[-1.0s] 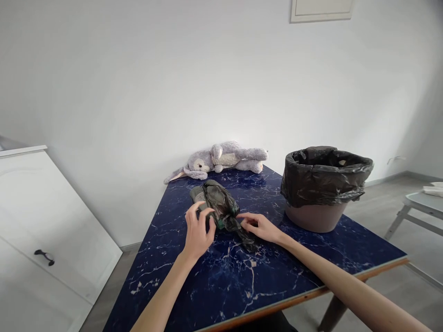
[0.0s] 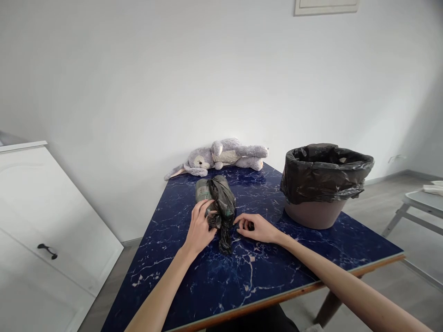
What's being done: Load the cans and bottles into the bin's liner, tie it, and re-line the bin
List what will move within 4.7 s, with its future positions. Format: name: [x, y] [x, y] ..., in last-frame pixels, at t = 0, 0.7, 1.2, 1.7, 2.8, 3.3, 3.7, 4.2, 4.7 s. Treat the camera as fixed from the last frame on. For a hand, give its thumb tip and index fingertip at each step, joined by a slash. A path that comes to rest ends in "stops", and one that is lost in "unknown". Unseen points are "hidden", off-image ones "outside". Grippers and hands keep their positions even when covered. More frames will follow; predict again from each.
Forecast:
black plastic bag: [219, 203] [224, 205] [221, 202] [226, 206] [223, 205] [224, 204] [224, 207] [228, 214] [227, 209]
left hand: [212, 220]/[219, 214] [216, 221]/[221, 210] [206, 215]/[210, 204] [223, 234]/[221, 208] [185, 205]/[182, 201] [221, 227]/[222, 220] [210, 211]/[210, 210] [217, 218]/[214, 212] [228, 236]/[220, 231]
right hand: [238, 231]/[234, 226] [237, 237]/[241, 234] [239, 226]/[247, 228] [239, 234]/[249, 233] [252, 202]/[257, 206] [239, 224]/[245, 225] [242, 217]/[248, 221] [256, 208]/[260, 214] [260, 201]/[256, 207]

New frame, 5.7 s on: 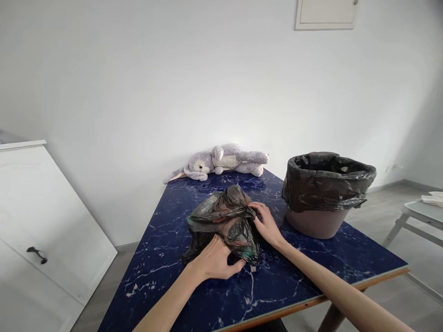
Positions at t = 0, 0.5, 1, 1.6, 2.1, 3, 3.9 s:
black plastic bag: [224, 219] [218, 216] [218, 219] [212, 222] [213, 222] [212, 224] [218, 224]
clear bottle with teal cap: hidden hidden hidden [176, 220] [165, 212] [153, 207] [153, 209]
left hand: [244, 260]/[249, 242] [221, 225]/[219, 211] unknown
right hand: [250, 213]/[248, 208] [244, 222]/[243, 226] [243, 228]/[243, 233] stops

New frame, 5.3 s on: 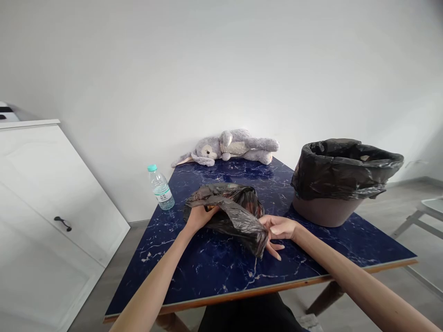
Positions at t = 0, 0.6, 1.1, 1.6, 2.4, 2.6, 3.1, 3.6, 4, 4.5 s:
black plastic bag: [228, 212] [224, 222] [234, 209] [233, 211] [236, 212] [236, 212] [234, 213] [233, 214] stops
orange drink can: hidden hidden [196, 192] [183, 195] stops
left hand: [217, 203]/[214, 197] [206, 196]/[205, 191] [190, 189]/[187, 186] [192, 194]/[182, 184] [213, 200]/[206, 193] [213, 201]/[209, 196] [203, 196]/[201, 194] [205, 200]/[201, 207] [201, 191]/[206, 197] [220, 211]/[220, 201]
right hand: [268, 227]/[257, 234] [251, 202]/[253, 194] [278, 187]/[281, 185] [274, 189]/[276, 187] [272, 189]/[274, 187] [271, 189]/[273, 187] [270, 189]/[272, 188] [270, 189]/[271, 188] [268, 189]/[267, 190] [263, 191]/[261, 193]

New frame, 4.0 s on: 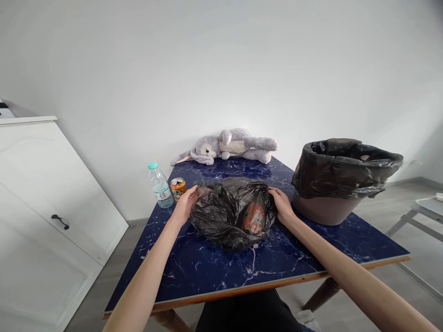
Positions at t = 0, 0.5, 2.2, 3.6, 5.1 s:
black plastic bag: [233, 212] [235, 215] [234, 210] [227, 197] [228, 211]
clear bottle with teal cap: hidden hidden hidden [183, 174] [205, 183]
left hand: [201, 189]/[206, 195] [220, 209]/[220, 199] [204, 196]/[202, 193] [148, 188]/[121, 174] [145, 194]/[131, 190]

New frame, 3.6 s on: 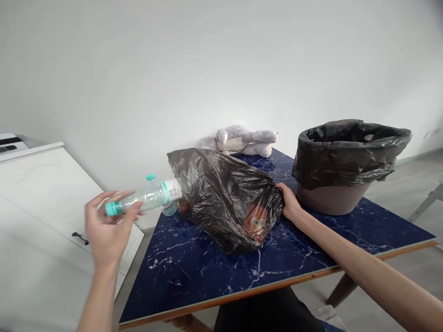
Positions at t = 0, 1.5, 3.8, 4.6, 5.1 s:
black plastic bag: [228, 197] [231, 212] [235, 211] [239, 213] [240, 217]
clear bottle with teal cap: [145, 197] [155, 210] stops
orange drink can: [256, 222] [256, 222] [244, 214] [184, 214] [181, 210]
left hand: [141, 203]/[112, 193] [140, 209]/[128, 206] [240, 238]/[244, 230] [184, 211]/[176, 206] [182, 200]/[172, 197]

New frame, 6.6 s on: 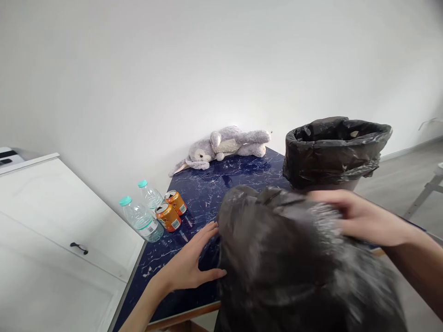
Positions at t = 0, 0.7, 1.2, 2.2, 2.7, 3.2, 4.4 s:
black plastic bag: hidden [266, 268] [260, 265] [244, 250] [239, 251] [240, 247] [238, 256]
left hand: [223, 273]/[223, 228] [207, 242]/[221, 233] [214, 232]/[213, 226] [241, 261]/[246, 239] [208, 258]/[215, 237] [228, 295]/[240, 262] [211, 302]/[232, 289]

